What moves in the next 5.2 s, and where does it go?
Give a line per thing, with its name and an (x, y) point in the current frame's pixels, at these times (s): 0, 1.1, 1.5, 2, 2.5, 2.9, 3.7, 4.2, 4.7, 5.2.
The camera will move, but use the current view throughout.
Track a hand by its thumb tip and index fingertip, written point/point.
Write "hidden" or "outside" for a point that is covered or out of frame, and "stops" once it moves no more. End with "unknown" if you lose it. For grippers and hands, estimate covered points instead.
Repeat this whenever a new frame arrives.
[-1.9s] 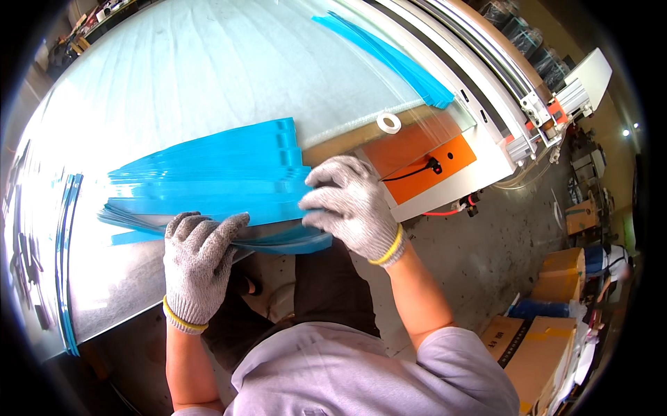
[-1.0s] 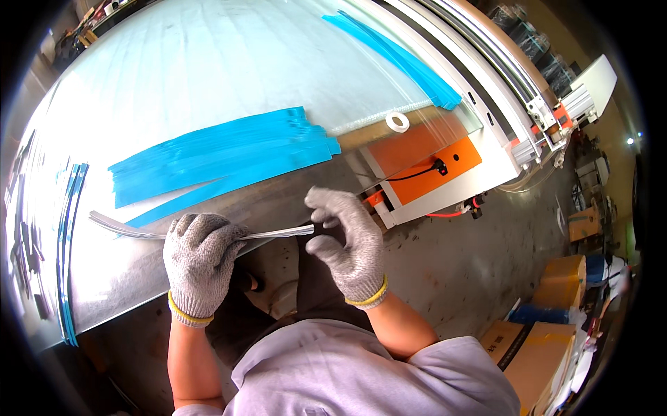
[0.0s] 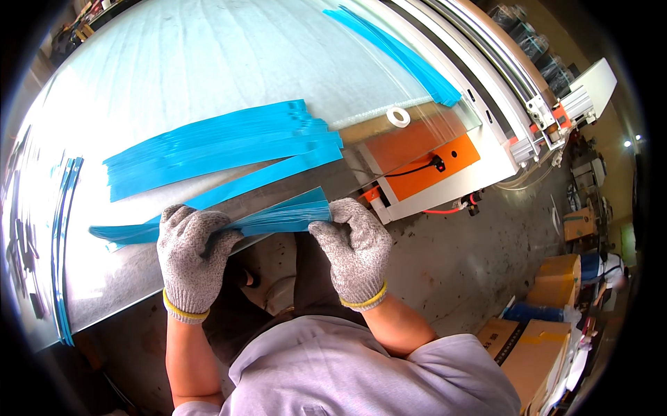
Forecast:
bundle of blue strips: (214, 227) (212, 230) (212, 230) (213, 230) (212, 230) (212, 231) (205, 235) (207, 234) (186, 228) (203, 190)
right hand: (310, 224)/(318, 218) (318, 223)/(324, 221) (320, 227)/(327, 222) (321, 228)/(325, 221) (322, 227)/(326, 220) (323, 230)/(325, 222) (329, 203)/(313, 178) (331, 156)/(323, 140) (290, 224)/(287, 191) (294, 215)/(294, 186)

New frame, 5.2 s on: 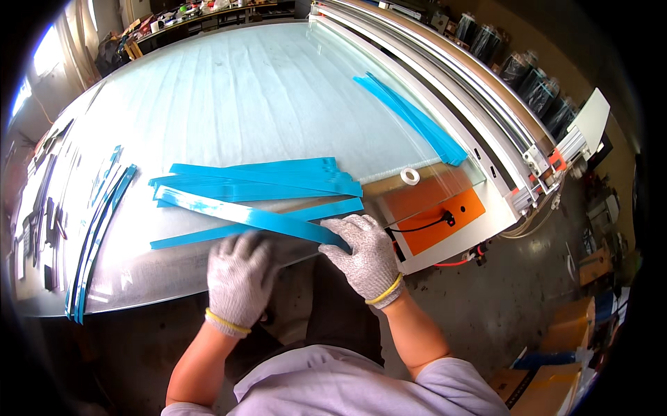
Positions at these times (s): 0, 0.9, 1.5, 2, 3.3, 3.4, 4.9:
bundle of blue strips: (253, 217) (276, 126) (250, 96) (214, 188) (257, 250) (257, 252) (263, 261)
left hand: (272, 264)/(268, 248) (275, 8)/outside unknown
right hand: (323, 247)/(325, 224) (287, 241)/(284, 222) (283, 242)/(283, 222) (309, 251)/(308, 229) (346, 251)/(351, 233) (346, 252)/(353, 233) (348, 261)/(374, 224)

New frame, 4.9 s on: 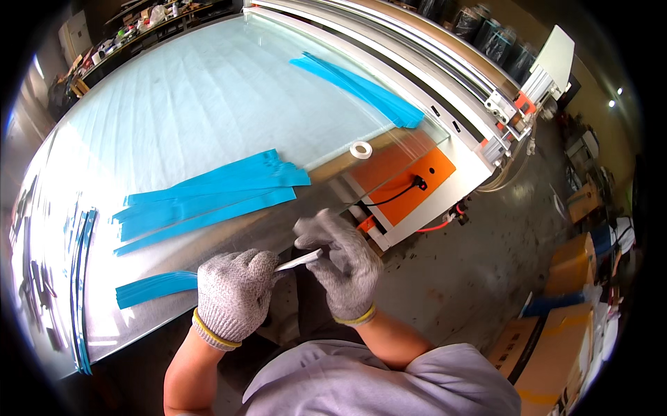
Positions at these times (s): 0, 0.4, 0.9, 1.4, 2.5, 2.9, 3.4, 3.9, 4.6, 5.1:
bundle of blue strips: (217, 278) (218, 281) (207, 277) (196, 263) (212, 275) (214, 280) (215, 283) (208, 280) (203, 266) (197, 274)
white tape roll: (361, 150) (361, 150) (359, 148) (325, 205) (313, 236) (286, 229) (287, 243) (294, 265) (300, 254) (305, 244)
left hand: (270, 276)/(270, 266) (278, 275)/(266, 273) (258, 263)/(251, 267) (242, 233)/(239, 245) (277, 256)/(269, 270) (282, 281)/(272, 283) (282, 283)/(272, 290) (267, 261)/(260, 279) (276, 271)/(269, 263) (283, 263)/(267, 252)
right hand: (301, 260)/(317, 216) (296, 255)/(309, 238) (354, 152)/(360, 141) (333, 215)/(329, 172) (290, 249)/(290, 206) (323, 212)/(298, 210) (310, 237)/(307, 245) (298, 279)/(300, 261) (278, 264)/(278, 256) (292, 261)/(296, 221)

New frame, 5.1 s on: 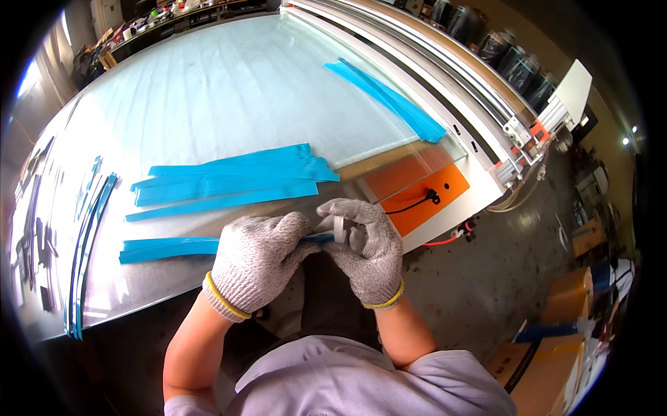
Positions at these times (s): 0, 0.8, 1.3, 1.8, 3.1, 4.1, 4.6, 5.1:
bundle of blue strips: (227, 245) (269, 264) (282, 230) (305, 205) (301, 211) (303, 233) (314, 235) (315, 232)
white tape roll: (340, 229) (423, 226) (408, 174) hidden (299, 236) (296, 230) (316, 248) hidden
left hand: (313, 246)/(300, 234) (226, 271)/(231, 256) (237, 255)/(234, 253) (273, 230)/(277, 245) (279, 229)/(281, 243) (293, 250)/(286, 254) (293, 257)/(292, 261) (293, 257)/(283, 251)
right hand: (322, 246)/(334, 207) (394, 230)/(425, 215) (394, 179)/(409, 158) (284, 237)/(275, 223) (306, 235)/(311, 232) (314, 223)/(297, 209) (310, 258)/(310, 242) (306, 261)/(306, 258)

